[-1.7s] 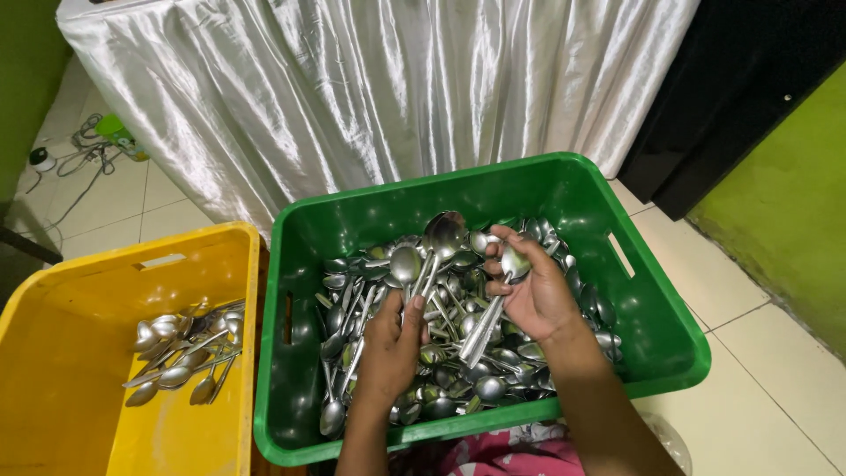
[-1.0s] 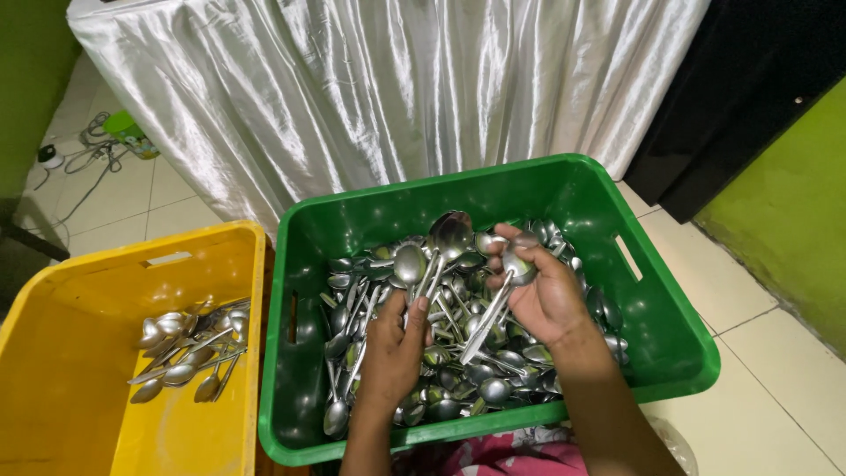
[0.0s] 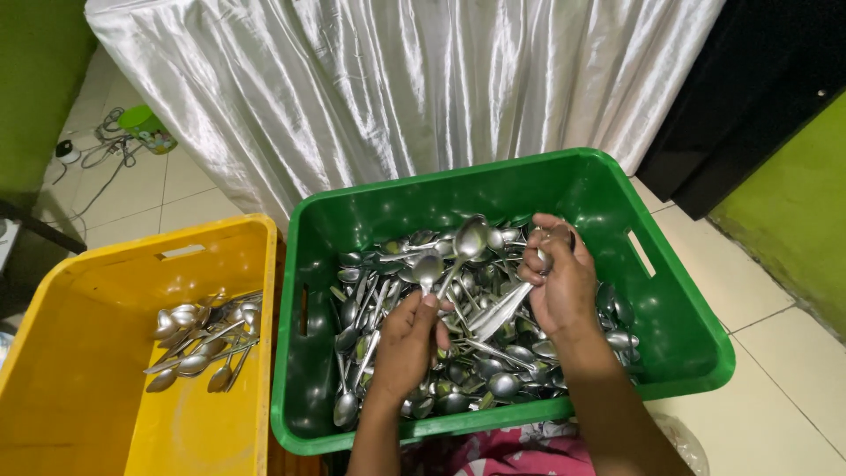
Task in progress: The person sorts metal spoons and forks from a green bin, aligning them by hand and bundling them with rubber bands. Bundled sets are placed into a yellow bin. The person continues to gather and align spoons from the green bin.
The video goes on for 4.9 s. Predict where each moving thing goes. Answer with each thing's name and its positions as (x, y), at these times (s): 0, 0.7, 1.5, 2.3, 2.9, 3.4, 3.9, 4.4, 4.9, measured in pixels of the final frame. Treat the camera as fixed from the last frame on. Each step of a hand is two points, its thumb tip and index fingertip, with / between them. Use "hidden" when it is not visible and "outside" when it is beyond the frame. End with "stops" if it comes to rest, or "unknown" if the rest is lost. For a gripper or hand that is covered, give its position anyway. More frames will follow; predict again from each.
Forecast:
bunch of metal spoons: (518, 294) (517, 285) (509, 293) (520, 305) (592, 285) (594, 309) (588, 310) (571, 311) (612, 282)
metal spoon: (453, 270) (490, 272) (496, 282) hidden hidden hidden hidden hidden hidden
metal spoon: (427, 294) (453, 306) (442, 301) (507, 304) hidden hidden hidden hidden hidden
left hand: (431, 298)/(454, 309) (465, 317)/(472, 329) (448, 304)/(465, 301) (496, 321)/(497, 303) (461, 349)/(458, 342) (471, 344)/(464, 316) (454, 344)/(453, 338) (543, 299)/(544, 293) (505, 301)/(494, 296)
right hand: (545, 237)/(542, 217) (524, 231)/(532, 240) (524, 233)/(527, 221) (534, 247)/(533, 231) (615, 231)/(630, 215) (599, 236)/(599, 226) (591, 236)/(588, 225) (552, 242)/(563, 228) (646, 234)/(651, 210)

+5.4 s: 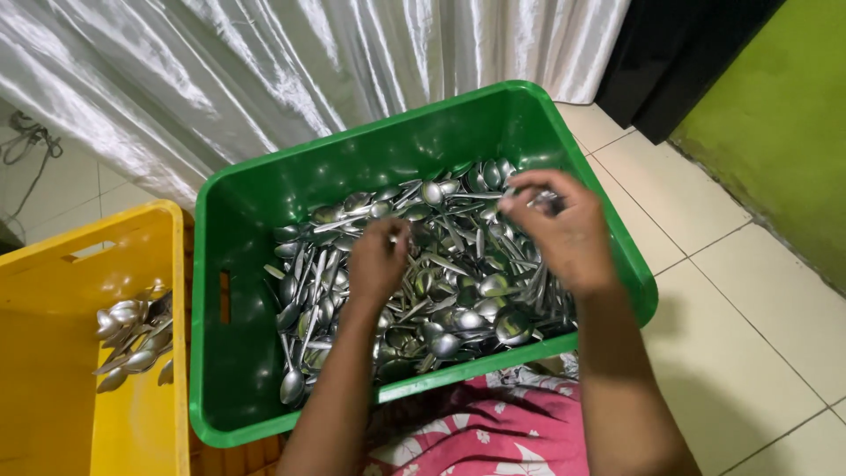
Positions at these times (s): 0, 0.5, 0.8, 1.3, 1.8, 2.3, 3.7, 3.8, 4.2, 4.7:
bunch of metal spoons: (537, 251) (487, 272) (489, 270) (478, 275) (486, 224) (489, 269) (420, 307) (416, 306) (394, 304) (420, 269)
metal spoon: hidden hidden hidden (369, 209) (484, 208) hidden hidden hidden hidden hidden
metal spoon: hidden hidden hidden hidden hidden hidden (385, 287) (379, 288) (375, 325) (445, 272)
metal spoon: hidden hidden hidden hidden hidden hidden (387, 291) (381, 293) (361, 327) (338, 325)
left hand: (409, 241)/(408, 236) (419, 242)/(420, 230) (420, 314)/(412, 307) (319, 231)/(315, 230) (379, 272)/(384, 273) (392, 328)/(385, 315) (362, 245)/(359, 258) (353, 251)/(347, 267) (339, 284)/(336, 301) (299, 274)/(310, 300)
right hand: (506, 202)/(514, 179) (475, 216)/(467, 201) (489, 190)/(482, 181) (469, 190)/(476, 197) (512, 178)/(529, 159) (488, 193)/(496, 178) (363, 267)/(377, 279) (360, 267)/(369, 267) (355, 250)/(363, 239) (415, 215)/(420, 183)

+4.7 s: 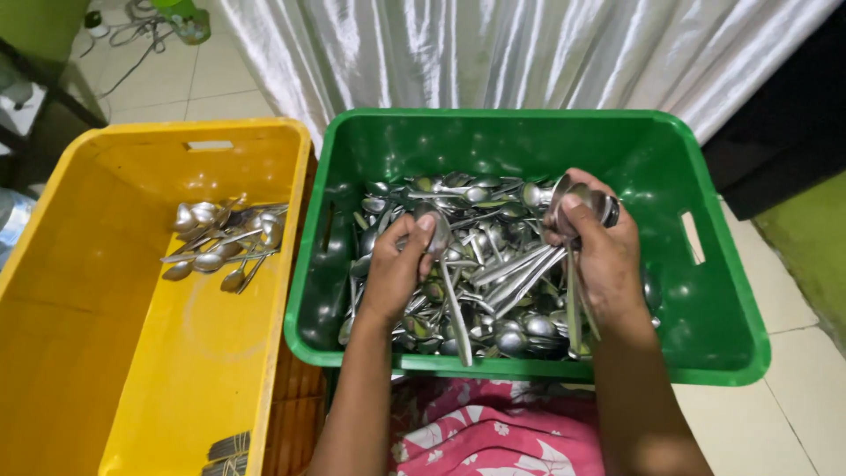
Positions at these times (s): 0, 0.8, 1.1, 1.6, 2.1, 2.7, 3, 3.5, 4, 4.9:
bunch of metal spoons: (545, 254) (560, 263) (552, 271) (513, 282) (578, 266) (523, 306) (585, 267) (630, 261) (639, 279) (606, 275)
metal spoon: (447, 280) (484, 289) (475, 284) (453, 260) (451, 273) (535, 303) hidden hidden hidden hidden
left hand: (427, 222)/(427, 249) (484, 235)/(469, 256) (476, 227)/(464, 249) (439, 222)/(466, 239) (421, 215)/(434, 208) (493, 234)/(507, 216) (446, 259)/(425, 239) (434, 296)/(427, 280) (411, 231)/(411, 228) (501, 191)/(493, 185)
right hand: (565, 202)/(574, 174) (584, 208)/(579, 186) (552, 215)/(560, 193) (535, 228)/(537, 213) (618, 201)/(620, 176) (531, 234)/(536, 217) (620, 219)/(616, 201) (663, 208)/(666, 191) (680, 210)/(684, 194) (623, 233)/(639, 205)

